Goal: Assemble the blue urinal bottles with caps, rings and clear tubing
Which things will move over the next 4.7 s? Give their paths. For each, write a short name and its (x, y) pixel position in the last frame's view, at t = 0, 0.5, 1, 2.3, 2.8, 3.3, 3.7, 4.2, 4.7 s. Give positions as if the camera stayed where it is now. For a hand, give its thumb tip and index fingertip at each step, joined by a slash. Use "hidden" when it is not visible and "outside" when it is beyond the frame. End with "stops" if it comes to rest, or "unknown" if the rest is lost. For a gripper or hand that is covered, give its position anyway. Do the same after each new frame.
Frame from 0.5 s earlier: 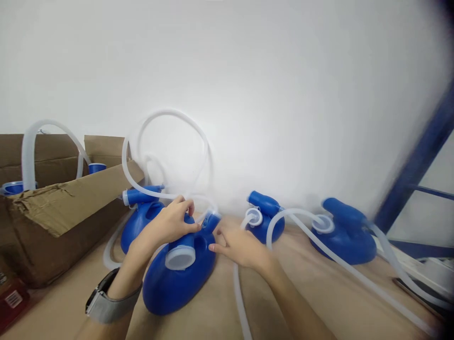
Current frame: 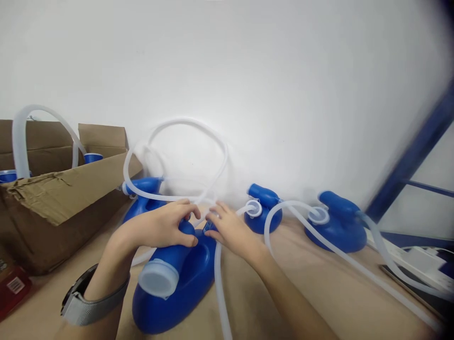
blue urinal bottle: (175, 279) (174, 275) (174, 280) (175, 274) (184, 277) (194, 279) (186, 281) (184, 281) (181, 291)
clear tube with connector cap: (167, 122) (173, 122) (174, 121) (168, 121) (174, 125) (180, 130) (175, 132) (181, 130) (182, 127)
clear tube with connector cap: (221, 297) (221, 297) (221, 297) (221, 297) (221, 297) outside outside stops
translucent round cap: (158, 279) (164, 263) (162, 273) (163, 267) (173, 266) (183, 265) (174, 275) (172, 275) (171, 294)
left hand: (195, 240)/(199, 222) (204, 227)/(199, 226) (198, 238)/(200, 234) (162, 251)/(171, 241) unknown
right hand: (207, 233)/(205, 221) (209, 215)/(209, 219) (224, 195)/(217, 209) (214, 262)/(218, 231) unknown

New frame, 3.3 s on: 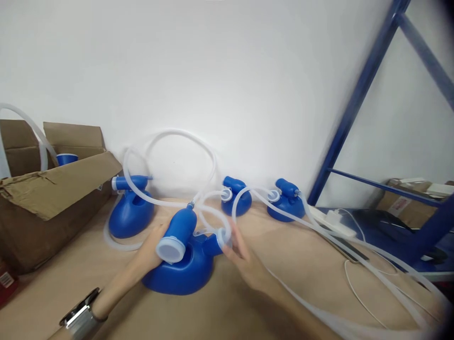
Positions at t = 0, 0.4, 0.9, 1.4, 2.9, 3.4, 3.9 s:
blue urinal bottle: (182, 260) (172, 257) (173, 258) (172, 264) hidden (165, 293) (164, 267)
clear tube with connector cap: (165, 132) (160, 134) (166, 132) (167, 131) hidden (222, 158) (257, 186)
clear tube with connector cap: (298, 302) (234, 292) stops
white plastic ring: hidden hidden hidden hidden hidden (207, 301) (208, 247)
translucent round cap: (171, 249) (162, 253) (163, 254) (164, 267) hidden (131, 291) (146, 259)
left hand: (184, 220)/(187, 209) (173, 229)/(177, 215) (174, 231)/(174, 213) (170, 236)/(175, 217) unknown
right hand: (225, 242)/(225, 220) (205, 231)/(208, 235) (204, 235)/(204, 230) (201, 250)/(213, 244) unknown

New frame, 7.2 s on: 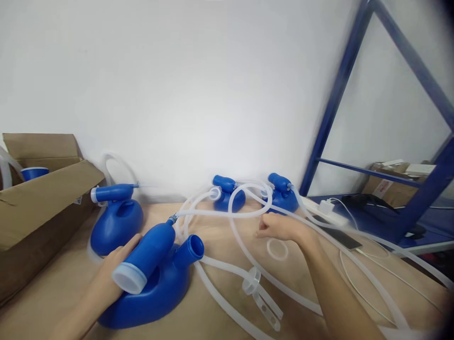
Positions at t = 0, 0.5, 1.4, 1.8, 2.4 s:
blue urinal bottle: (149, 281) (150, 283) (152, 286) (165, 285) (162, 289)
translucent round cap: (129, 278) (130, 279) (137, 278) (133, 268) (118, 298)
left hand: (136, 252)/(140, 235) (141, 255)/(142, 236) (130, 254)/(143, 238) (138, 257)/(139, 250) (104, 276)/(111, 267)
right hand: (256, 235)/(264, 239) (182, 290)/(179, 261) (148, 274)/(140, 242) (142, 280)/(146, 241) (138, 288)/(148, 241)

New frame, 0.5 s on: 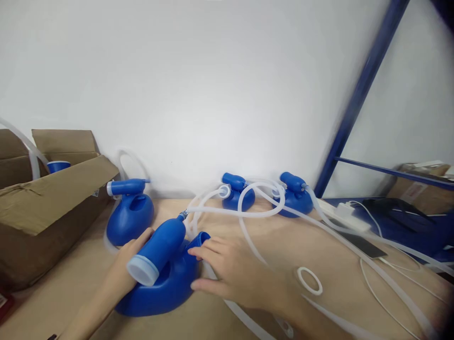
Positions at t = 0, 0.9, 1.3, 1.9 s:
blue urinal bottle: (160, 276) (164, 280) (176, 280) (173, 283)
translucent round cap: (142, 270) (150, 271) (145, 260) (132, 288)
left hand: (152, 248)/(153, 230) (143, 247)/(154, 232) (150, 251)/(151, 244) (119, 266)/(125, 259)
right hand: (192, 287)/(189, 257) (160, 268)/(153, 236) (154, 273)/(158, 236) (150, 281)/(159, 235)

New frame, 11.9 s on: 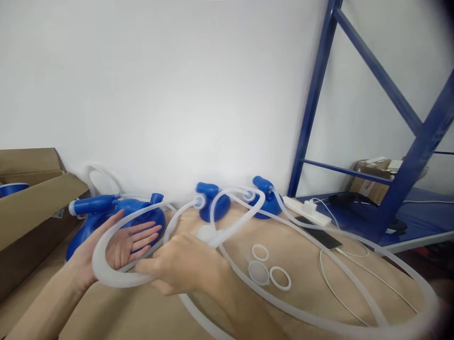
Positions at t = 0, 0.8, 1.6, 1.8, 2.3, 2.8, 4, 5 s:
blue urinal bottle: (213, 203) (213, 203) (213, 203) (213, 203) (213, 203) (213, 203) (213, 203) (198, 205)
blue urinal bottle: (265, 200) (265, 200) (265, 200) (265, 200) (265, 200) (265, 200) (241, 208) (234, 215)
clear tube with connector cap: (128, 279) (220, 281) (243, 326) (243, 304) (315, 230) (343, 246) (322, 226) (322, 226)
clear tube with connector cap: (202, 318) (202, 318) (202, 318) (202, 318) (202, 318) (202, 318) hidden (137, 239)
clear tube with connector cap: (326, 327) (326, 327) (326, 327) (326, 327) (326, 327) (324, 325) hidden (153, 218)
left hand: (130, 211)/(151, 221) (195, 230)/(189, 221) (213, 266)/(214, 259) (211, 254)/(210, 245) (275, 205)/(274, 210) (245, 260)/(245, 241) unknown
right hand: (145, 279)/(148, 274) (258, 291)/(255, 287) (275, 282)/(268, 274) (284, 271)/(282, 270) (358, 230)/(351, 224) (364, 271)/(347, 244) (248, 203)/(247, 207) (240, 222)/(242, 204)

